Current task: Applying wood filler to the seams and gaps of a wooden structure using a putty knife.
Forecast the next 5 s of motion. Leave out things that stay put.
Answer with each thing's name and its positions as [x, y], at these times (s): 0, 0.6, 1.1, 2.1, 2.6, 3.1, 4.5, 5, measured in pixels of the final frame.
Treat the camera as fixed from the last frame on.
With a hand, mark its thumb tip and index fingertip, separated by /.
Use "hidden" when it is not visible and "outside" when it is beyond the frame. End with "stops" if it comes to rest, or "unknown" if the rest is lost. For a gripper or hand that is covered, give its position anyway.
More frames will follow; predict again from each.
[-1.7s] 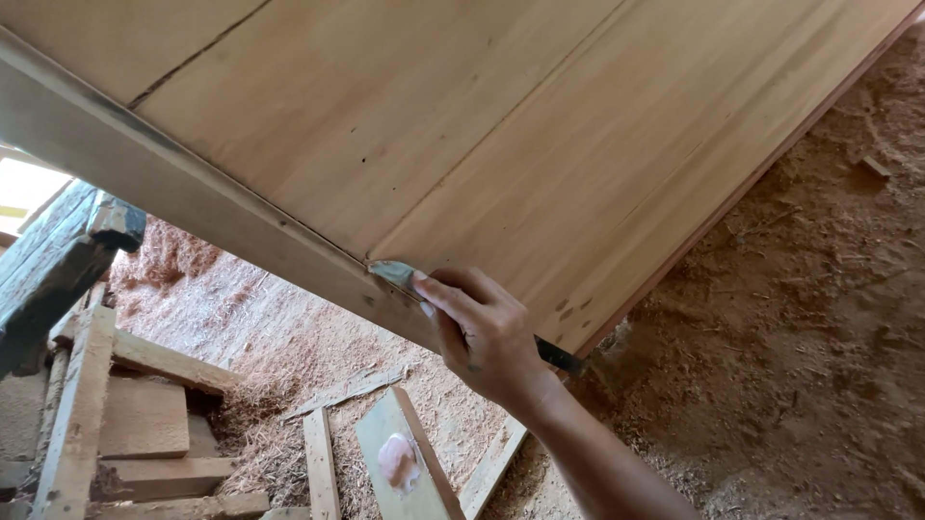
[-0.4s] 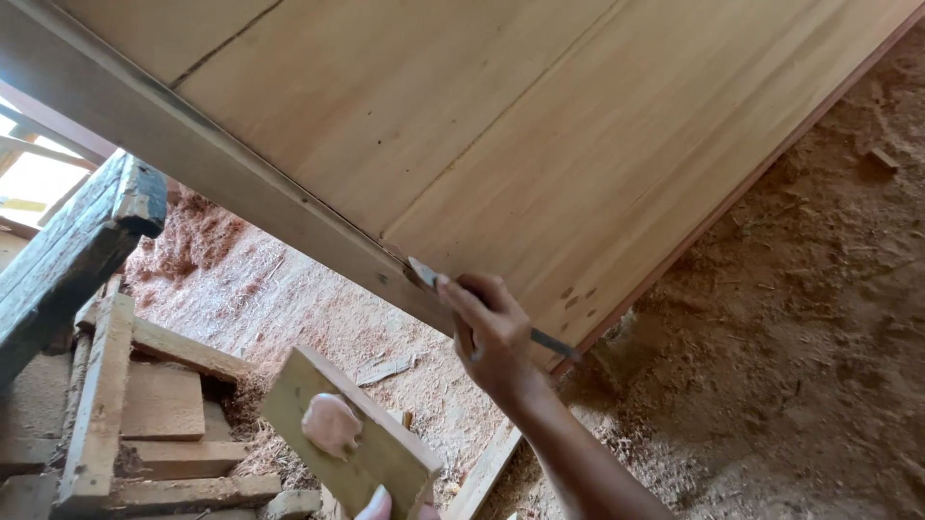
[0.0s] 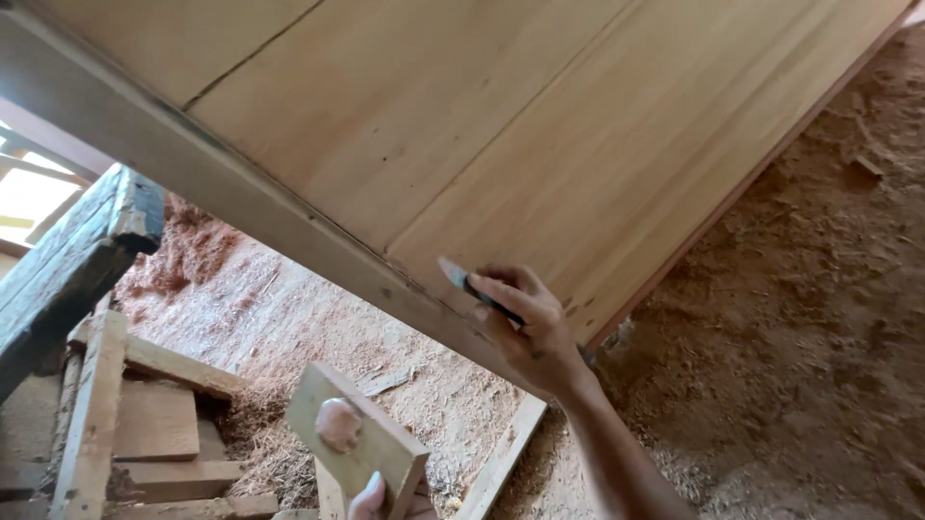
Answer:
long thin metal putty knife: [515, 315] [461, 311] [472, 319] [501, 344] [528, 355] [503, 318] [514, 377] [460, 398]
small wooden board with pink filler: hidden [362, 447] [370, 432] [376, 435] [392, 417] [378, 427] [364, 406] [346, 417]
right hand: [480, 306]/[472, 277] [438, 322]/[420, 282] [452, 313]/[432, 284] [451, 326]/[424, 292] [483, 340]/[466, 313] [454, 297]/[432, 271] [457, 405]/[426, 387] [406, 430]/[367, 422]

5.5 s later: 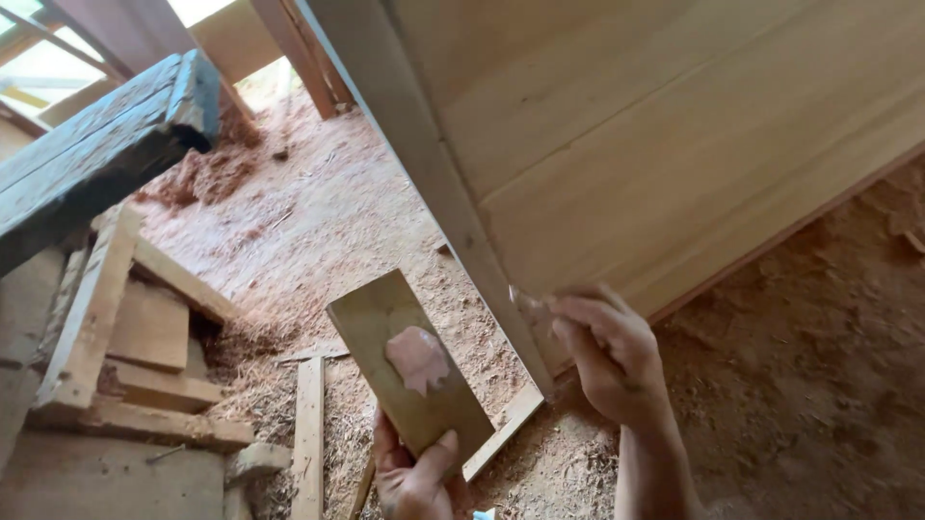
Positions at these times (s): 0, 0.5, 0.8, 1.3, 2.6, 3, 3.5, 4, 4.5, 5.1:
long thin metal putty knife: [590, 329] [582, 295] [615, 302] [606, 328] [643, 293] [634, 316] [625, 305] [534, 309] [539, 312] [553, 321]
left hand: [452, 439]/[395, 382] [452, 442]/[399, 388] [455, 439]/[403, 386] [460, 450]/[406, 394] [441, 457]/[390, 400] [457, 445]/[401, 396] [455, 442]/[402, 394] [445, 455]/[394, 399] [443, 460]/[390, 405] [449, 454]/[398, 399]
right hand: [543, 342]/[528, 329] [573, 278]/[561, 251] [565, 282]/[555, 249] [555, 308]/[540, 276] [571, 284]/[548, 256] [578, 308]/[555, 289] [571, 295]/[551, 270] [528, 305]/[518, 280] [536, 310]/[527, 280] [545, 326]/[534, 294]

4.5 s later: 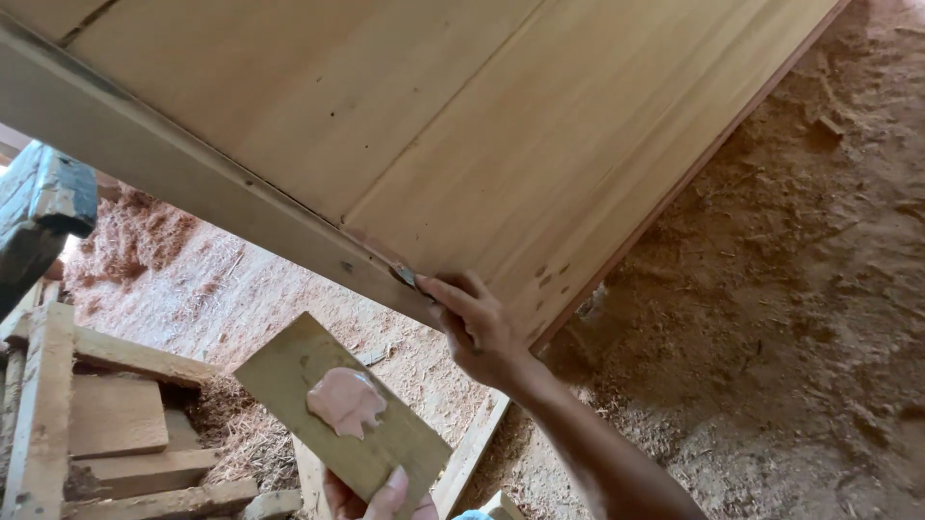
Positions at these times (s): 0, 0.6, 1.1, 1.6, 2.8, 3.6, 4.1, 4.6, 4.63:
long thin metal putty knife: [445, 306] [469, 309] [465, 311] [482, 308] [468, 304] [399, 387] [433, 366] [427, 380] [425, 383]
left hand: [395, 476]/[333, 436] [398, 469]/[339, 428] [395, 471]/[332, 431] [394, 474]/[339, 433] [397, 466]/[339, 426] [363, 481]/[339, 427] [356, 482]/[333, 423] [350, 492]/[345, 430] [350, 493]/[346, 430]
right hand: [443, 305]/[424, 278] [463, 315]/[443, 288] [458, 314]/[437, 290] [451, 297]/[433, 281] [459, 302]/[441, 288] [399, 399]/[375, 389] [413, 392]/[382, 395] [419, 383]/[399, 372] [416, 385]/[397, 376]

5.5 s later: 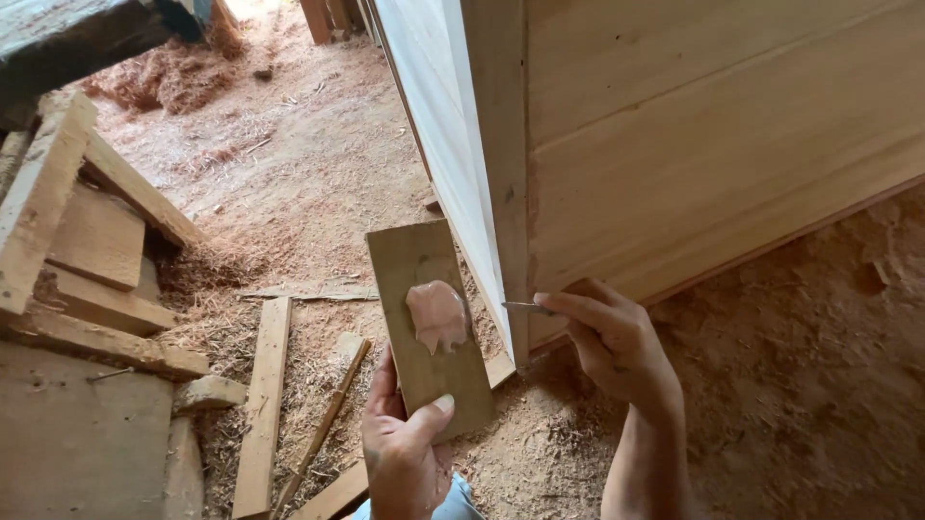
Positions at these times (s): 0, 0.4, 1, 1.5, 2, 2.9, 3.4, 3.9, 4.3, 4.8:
long thin metal putty knife: [585, 312] [586, 321] [577, 329] [558, 359] [584, 309] [586, 310] [585, 317] [585, 330] [584, 314] [571, 316]
small wooden board with pink filler: [429, 329] [425, 325] [423, 329] [407, 327] [396, 311] [407, 308] [403, 312] [424, 312] [438, 313] [435, 313]
left hand: [441, 400]/[408, 332] [441, 402]/[399, 332] [442, 401]/[398, 332] [436, 398]/[388, 334] [422, 388]/[375, 328] [438, 370]/[384, 313] [432, 377]/[383, 326] [450, 373]/[403, 318] [463, 375]/[417, 317] [462, 380]/[420, 323]
right hand: [564, 319]/[542, 297] [533, 326]/[517, 308] [517, 340]/[500, 324] [521, 352]/[510, 344] [574, 303]/[577, 282] [574, 307]/[571, 290] [568, 297]/[563, 280] [564, 310]/[551, 294] stops

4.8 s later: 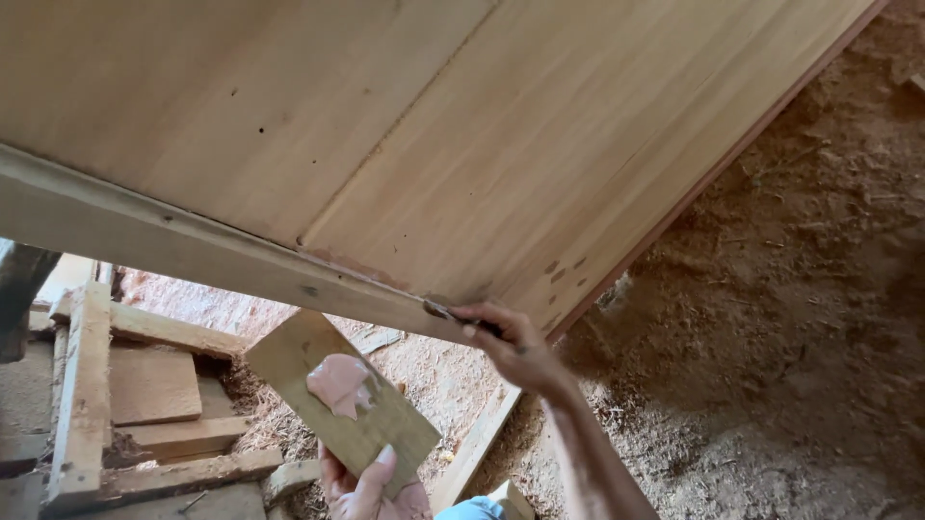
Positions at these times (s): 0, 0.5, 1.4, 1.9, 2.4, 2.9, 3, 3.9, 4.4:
long thin metal putty knife: [488, 328] [500, 316] [510, 319] [512, 347] [515, 348] [511, 352] [509, 348] [512, 352] [526, 341]
small wooden board with pink filler: [343, 397] [344, 395] [341, 401] [348, 412] [355, 424] stops
left hand: [389, 453]/[337, 410] [386, 454]/[337, 414] [385, 460]/[332, 412] [394, 481]/[346, 431] [403, 492]/[351, 436] [401, 491]/[354, 443] [395, 493]/[346, 444] [402, 493]/[352, 442] [396, 496]/[346, 447]
right hand: [472, 327]/[457, 311] [480, 325]/[462, 315] [483, 331]/[468, 320] [481, 349]/[473, 332] [496, 350]/[485, 334] [488, 357]/[475, 345] [490, 349]/[477, 337] [493, 349]/[483, 338] [489, 336]/[482, 316]

